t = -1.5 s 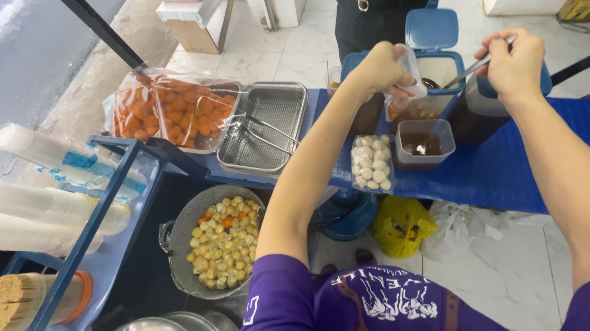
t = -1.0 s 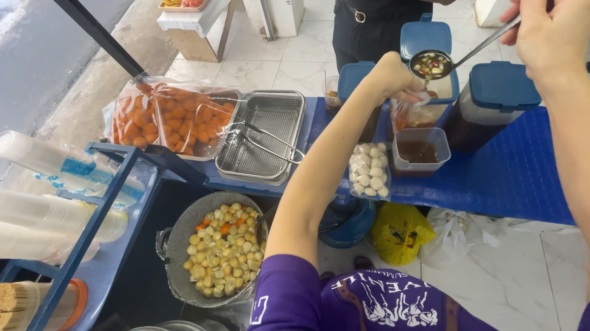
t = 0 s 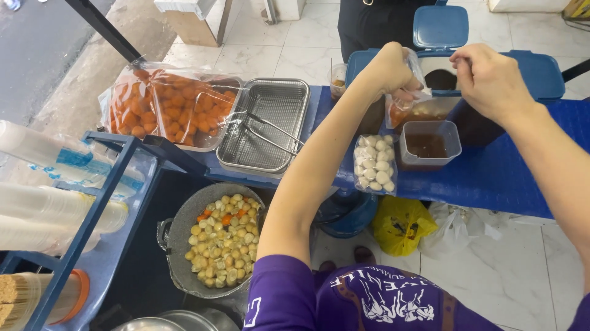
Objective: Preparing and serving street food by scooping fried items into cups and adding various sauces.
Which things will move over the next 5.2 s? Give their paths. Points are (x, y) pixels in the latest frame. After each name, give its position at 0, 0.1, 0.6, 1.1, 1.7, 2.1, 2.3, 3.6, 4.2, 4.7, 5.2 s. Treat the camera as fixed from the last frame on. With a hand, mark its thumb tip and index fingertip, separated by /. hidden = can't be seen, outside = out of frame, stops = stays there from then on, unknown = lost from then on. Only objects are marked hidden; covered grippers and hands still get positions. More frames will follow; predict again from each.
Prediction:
small clear plastic sauce bag: (406, 95) (406, 97) (408, 96) (418, 94) (406, 98) (405, 102) (406, 108) (307, 176) outside outside outside
metal ladle: (448, 78) (455, 79) (474, 68) (444, 77) (456, 70) (460, 77) (474, 69) (455, 134) hidden hidden hidden
left hand: (421, 90)/(411, 59) (422, 91)/(413, 60) (424, 90)/(415, 59) (437, 84)/(431, 68) (422, 91)/(414, 57) (421, 95)/(416, 64) (423, 98)/(416, 69) (309, 182)/(295, 143) outside outside outside
right hand: (461, 60)/(455, 60) (466, 56)/(455, 60) (542, 6)/(523, 15) (466, 62)/(451, 60) (479, 51)/(469, 48) (483, 43)/(471, 48) (531, 12)/(512, 21) (470, 61)/(467, 62) unknown

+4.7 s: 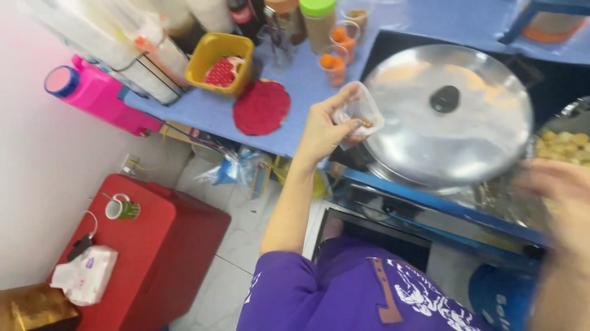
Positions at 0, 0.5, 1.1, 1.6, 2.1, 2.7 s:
small clear plastic sauce bag: (360, 117) (310, 113) (319, 112) (316, 100) (316, 99) (312, 118)
left hand: (358, 123)/(357, 87) (305, 121)/(309, 90) (310, 122)/(316, 100) (309, 118)/(321, 104) (312, 107)/(325, 120) (309, 123)/(312, 123)
right hand: (527, 179)/(525, 164) (319, 101)/(320, 109) (334, 89)/(342, 90) (299, 128)/(303, 97) (322, 83)/(314, 77) (333, 110)/(332, 125)

